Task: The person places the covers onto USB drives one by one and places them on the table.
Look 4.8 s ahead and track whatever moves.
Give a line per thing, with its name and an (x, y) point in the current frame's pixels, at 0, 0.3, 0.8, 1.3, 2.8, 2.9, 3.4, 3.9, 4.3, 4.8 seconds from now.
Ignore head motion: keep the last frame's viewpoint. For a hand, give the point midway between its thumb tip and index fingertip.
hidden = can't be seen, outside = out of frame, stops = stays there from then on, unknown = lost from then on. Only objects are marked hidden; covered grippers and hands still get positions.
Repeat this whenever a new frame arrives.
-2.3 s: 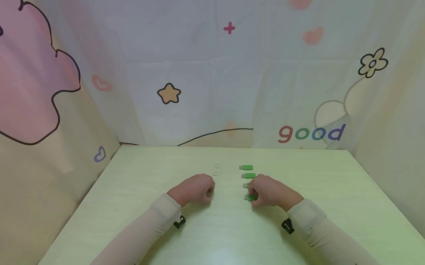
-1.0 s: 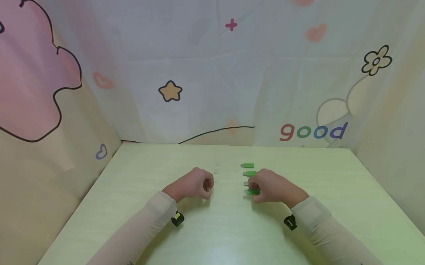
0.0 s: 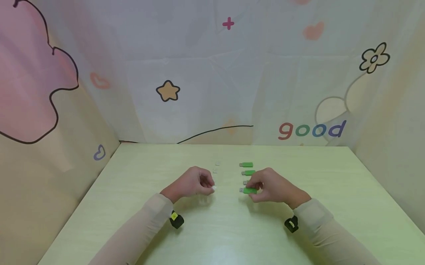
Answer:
green USB drive: (248, 191) (247, 190) (245, 188) (241, 187) (236, 188) stops
clear USB cap: (214, 188) (214, 188) (218, 187) (223, 187) (225, 188) stops
left hand: (215, 187) (215, 186) (218, 186) (223, 186) (225, 187) stops
right hand: (248, 190) (246, 188) (243, 188) (240, 186) (235, 187) stops

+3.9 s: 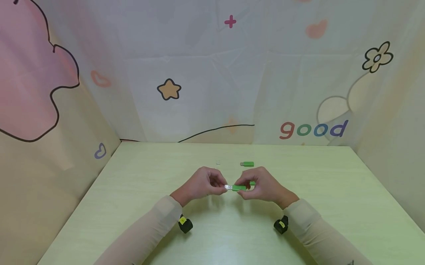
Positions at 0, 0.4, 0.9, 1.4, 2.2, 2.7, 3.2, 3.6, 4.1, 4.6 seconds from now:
left hand: (227, 186) (228, 186) (228, 186) (228, 186) (227, 184) (225, 186) (225, 187) (225, 187) (224, 186) (222, 176)
right hand: (236, 188) (236, 187) (234, 187) (233, 187) (236, 186) (235, 187) (235, 188) (235, 188) (236, 187) (243, 181)

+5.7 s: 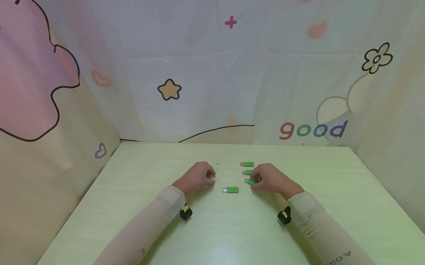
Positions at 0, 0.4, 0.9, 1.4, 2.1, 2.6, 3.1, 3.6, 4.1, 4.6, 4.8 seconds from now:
green USB drive: (252, 181) (251, 182) (250, 182) (250, 182) (251, 182) (251, 177) (248, 176) (245, 177) (243, 179) stops
clear USB cap: (213, 179) (214, 178) hidden hidden (212, 176) (214, 175) (216, 176) (217, 178) (221, 179) (225, 180) (225, 179)
left hand: (216, 176) (215, 177) (213, 178) (212, 178) (214, 174) (215, 174) (216, 175) (217, 176) (222, 178) (226, 179) (226, 178)
right hand: (249, 180) (250, 181) (251, 182) (251, 183) (251, 181) (249, 177) (247, 175) (243, 176) (240, 177) stops

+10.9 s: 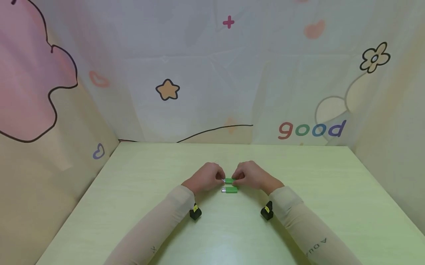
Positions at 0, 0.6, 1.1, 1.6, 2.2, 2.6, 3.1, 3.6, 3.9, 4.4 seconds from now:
left hand: (224, 178) (224, 179) (222, 171) (215, 167) (215, 168) (212, 169) (211, 171) stops
right hand: (232, 180) (232, 180) (238, 169) (245, 169) (246, 170) (249, 173) stops

